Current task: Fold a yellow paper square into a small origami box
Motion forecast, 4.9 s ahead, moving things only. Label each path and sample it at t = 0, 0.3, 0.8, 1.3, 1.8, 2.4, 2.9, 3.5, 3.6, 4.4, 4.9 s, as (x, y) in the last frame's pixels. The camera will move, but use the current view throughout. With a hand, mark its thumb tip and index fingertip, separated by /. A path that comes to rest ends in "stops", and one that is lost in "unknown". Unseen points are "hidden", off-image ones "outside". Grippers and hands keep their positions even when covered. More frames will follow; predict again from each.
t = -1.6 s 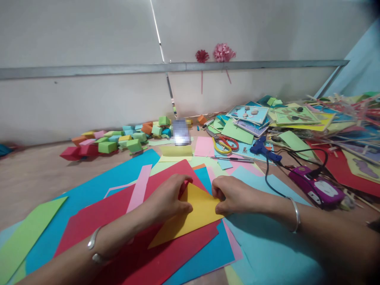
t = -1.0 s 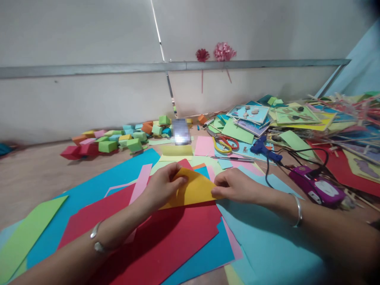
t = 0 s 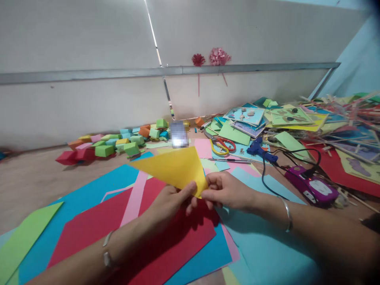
yellow paper square: (177, 167) (189, 160) (163, 169) (152, 167) (147, 169) (136, 173) stops
scissors with red and yellow handles: (220, 145) (220, 145) (220, 145) (214, 142) (217, 146) (206, 184) stops
left hand: (197, 179)/(191, 206) (167, 152)/(165, 162) (190, 174)/(188, 195) (185, 171)/(184, 182) (185, 171)/(186, 175) (183, 174)/(180, 172) (182, 177)/(178, 176) (183, 174)/(178, 173) (183, 174)/(179, 172) (182, 171)/(178, 175) (184, 175)/(179, 175)
right hand: (201, 195)/(204, 194) (209, 183)/(212, 183) (190, 187)/(184, 166) (213, 147)/(215, 142) (210, 158)/(210, 149) (211, 189)/(200, 174) (208, 191)/(201, 177) (207, 191)/(202, 181) (207, 191)/(202, 181) (212, 190)/(203, 178) (207, 191)/(203, 181)

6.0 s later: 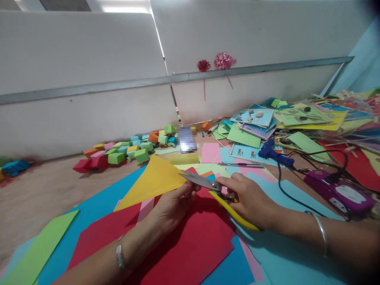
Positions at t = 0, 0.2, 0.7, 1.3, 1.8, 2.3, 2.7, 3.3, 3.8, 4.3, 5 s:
left hand: (195, 183)/(192, 179) (194, 183)/(192, 180) (192, 183)/(193, 179) (193, 182)/(195, 180) (194, 181)/(196, 180) (197, 184)/(196, 183) (197, 184)/(197, 184) (196, 184)/(197, 184) (198, 186)/(199, 185) stops
right hand: (225, 199)/(215, 188) (225, 200)/(215, 188) (223, 200)/(215, 188) (224, 202)/(215, 190) (223, 199)/(216, 189) (222, 200)/(215, 191) (222, 201)/(215, 193) (220, 201)/(216, 194) (220, 204)/(218, 199) (219, 202)/(217, 197) (217, 204)/(214, 197)

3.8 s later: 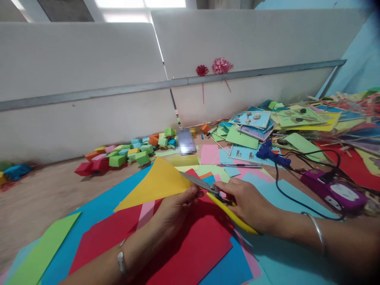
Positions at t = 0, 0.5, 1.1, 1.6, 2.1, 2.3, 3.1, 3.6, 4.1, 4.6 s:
yellow paper square: (157, 182) (159, 182) (156, 182) (178, 176) (184, 169) (177, 174) (171, 178) (173, 177) (177, 181) (176, 181)
scissors with red and yellow handles: (218, 195) (217, 194) (217, 194) (223, 186) (223, 186) (222, 189) (225, 186) stops
left hand: (198, 187)/(198, 185) (199, 186)/(199, 185) (199, 186)/(199, 187) (208, 199)/(203, 202) unknown
right hand: (219, 204)/(217, 199) (218, 202)/(216, 197) (216, 204)/(213, 197) (221, 194)/(213, 180) (230, 193)/(213, 178) (228, 195)/(212, 180) (231, 193)/(215, 179) (235, 192)/(216, 179) stops

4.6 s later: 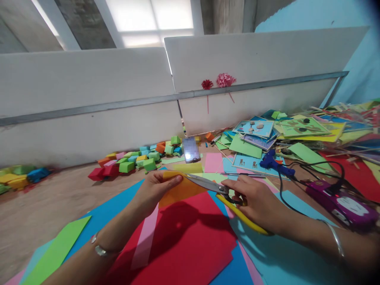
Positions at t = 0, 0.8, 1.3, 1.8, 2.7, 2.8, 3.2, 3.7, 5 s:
yellow paper square: (181, 188) (182, 189) (183, 192) (185, 194) (187, 197) (187, 197) (188, 199) (188, 202) (188, 209)
scissors with red and yellow handles: (227, 194) (227, 195) (226, 195) (226, 195) (226, 198) (226, 198) (226, 199) (225, 201) (223, 205)
left hand: (186, 178)/(188, 175) (187, 178)/(188, 176) (189, 180)/(191, 179) (191, 182)/(192, 182) (194, 186)/(195, 185) (193, 186)/(195, 185) (193, 189)/(193, 188) (193, 192)/(194, 189) (195, 201)/(193, 203)
right hand: (238, 203)/(219, 187) (238, 203)/(220, 187) (238, 203)/(220, 188) (238, 202)/(220, 187) (237, 205)/(218, 188) (237, 206)/(218, 188) (237, 205)/(218, 188) (238, 207)/(218, 192) (231, 209)/(217, 198)

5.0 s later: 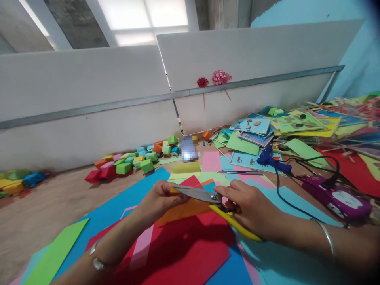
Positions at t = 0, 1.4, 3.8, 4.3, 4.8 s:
yellow paper square: (184, 208) (194, 200) (198, 177) (194, 183) (190, 192)
scissors with red and yellow handles: (219, 203) (252, 170) (244, 168) (241, 165) (241, 165)
left hand: (191, 200)/(189, 202) (192, 181)/(190, 187) (172, 178)/(173, 178) (172, 168)/(175, 168) (178, 179)/(176, 165)
right hand: (228, 207)/(214, 196) (232, 194)/(228, 199) (267, 186)/(246, 181) (215, 188)/(215, 195) (209, 183)/(216, 190)

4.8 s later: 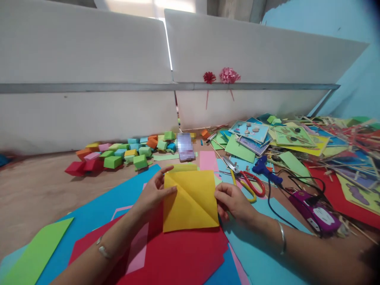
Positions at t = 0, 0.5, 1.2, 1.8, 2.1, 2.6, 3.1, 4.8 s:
yellow paper square: (190, 200) (180, 194) (181, 199) (189, 200) (194, 206) (197, 216) (196, 219) (211, 214)
left hand: (179, 187)/(174, 168) (176, 184)/(175, 180) unknown
right hand: (210, 194)/(215, 199) (208, 180)/(199, 177) (193, 194)/(197, 194) (195, 194)/(195, 183) (195, 190)/(197, 192) (195, 196)/(199, 200) (197, 195)/(198, 198) (193, 197)/(196, 199)

